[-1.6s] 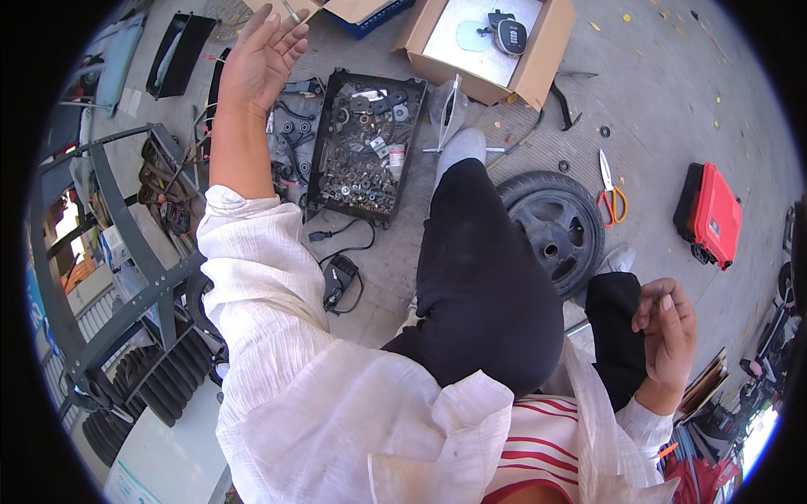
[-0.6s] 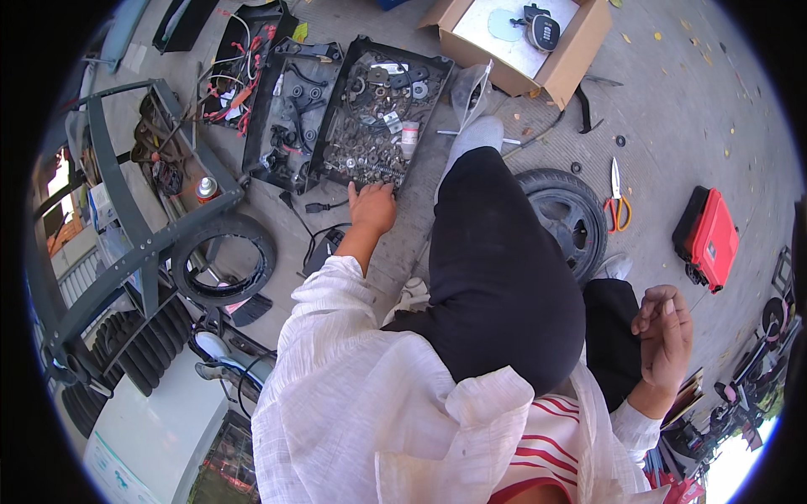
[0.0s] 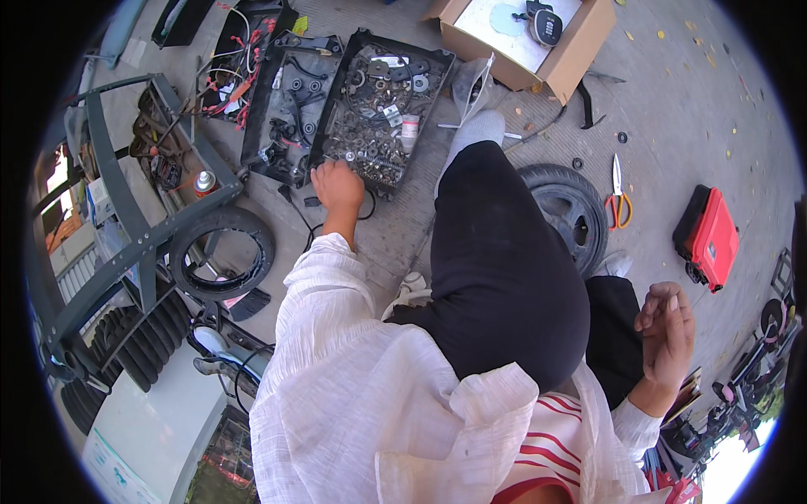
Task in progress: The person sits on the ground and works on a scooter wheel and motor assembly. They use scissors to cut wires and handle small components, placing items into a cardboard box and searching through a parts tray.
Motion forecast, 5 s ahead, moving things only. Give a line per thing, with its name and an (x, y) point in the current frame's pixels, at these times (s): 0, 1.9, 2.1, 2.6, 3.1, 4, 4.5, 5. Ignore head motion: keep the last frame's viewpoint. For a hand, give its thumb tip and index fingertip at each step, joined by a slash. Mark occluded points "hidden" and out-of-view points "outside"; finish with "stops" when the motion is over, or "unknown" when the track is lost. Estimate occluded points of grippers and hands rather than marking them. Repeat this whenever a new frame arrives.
left hand: (350, 170)/(342, 164) (303, 153)/(311, 154) (324, 159)/(324, 159) (367, 175)/(382, 171) (346, 142)/(346, 129) (365, 136)/(369, 133) (357, 133)/(363, 128) (370, 141)/(378, 141)

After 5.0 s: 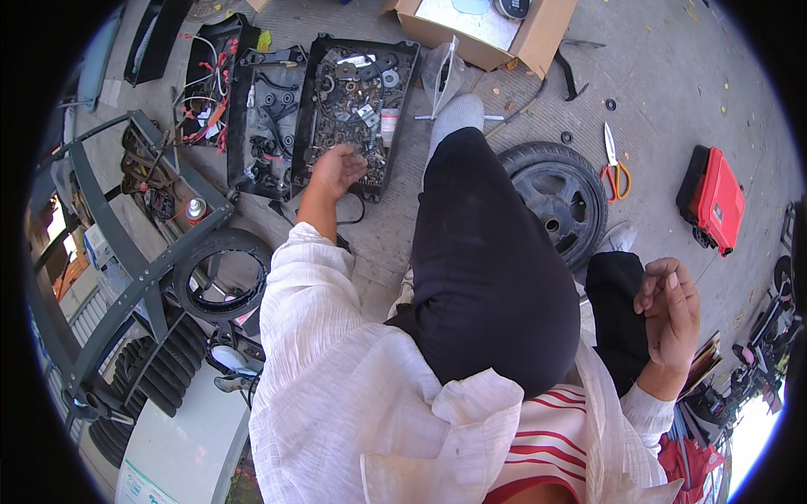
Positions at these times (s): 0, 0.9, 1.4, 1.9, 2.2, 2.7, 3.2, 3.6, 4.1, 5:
left hand: (348, 145)/(358, 144) (350, 177)/(347, 171) (353, 162)/(347, 154) (350, 152)/(358, 143) (352, 160)/(362, 154) (301, 78)/(312, 72) (357, 154)/(357, 148) (365, 175)/(354, 172) (237, 41)/(263, 25) (365, 181)/(362, 167)

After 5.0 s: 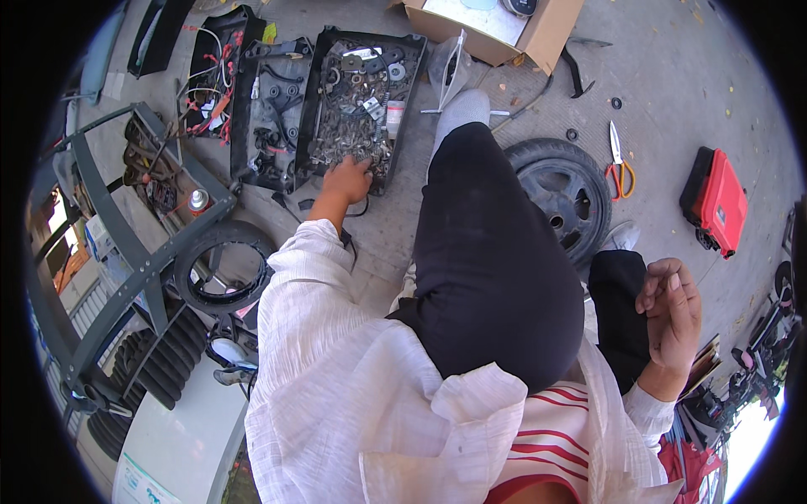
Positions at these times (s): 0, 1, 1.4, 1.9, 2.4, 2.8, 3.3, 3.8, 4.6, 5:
left hand: (368, 174)/(367, 160) (352, 172)/(362, 154) (375, 178)/(379, 176) (336, 164)/(331, 154) (381, 181)/(377, 174) (380, 185)/(373, 181) (369, 176)/(362, 157) (377, 166)/(369, 151) (403, 187)/(377, 171) (400, 192)/(382, 175)

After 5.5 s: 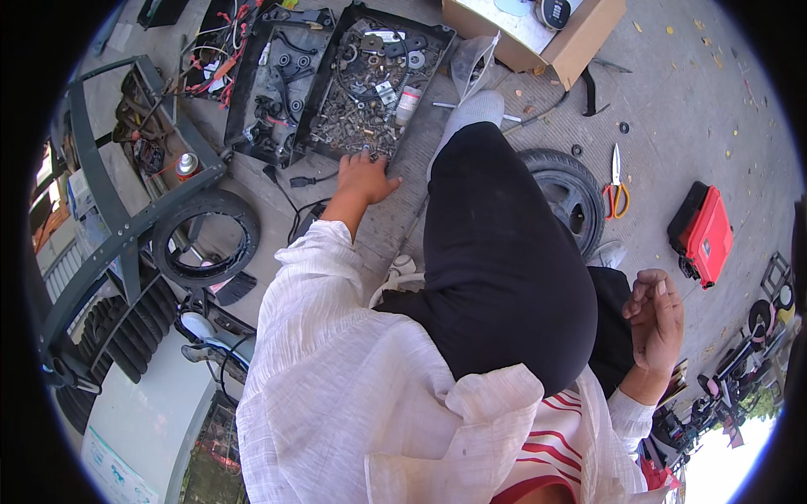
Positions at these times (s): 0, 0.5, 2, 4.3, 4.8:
left hand: (400, 179)/(381, 155) (399, 168)/(365, 134) (383, 139)/(356, 119) (345, 112)/(362, 108) (358, 118)/(357, 107)

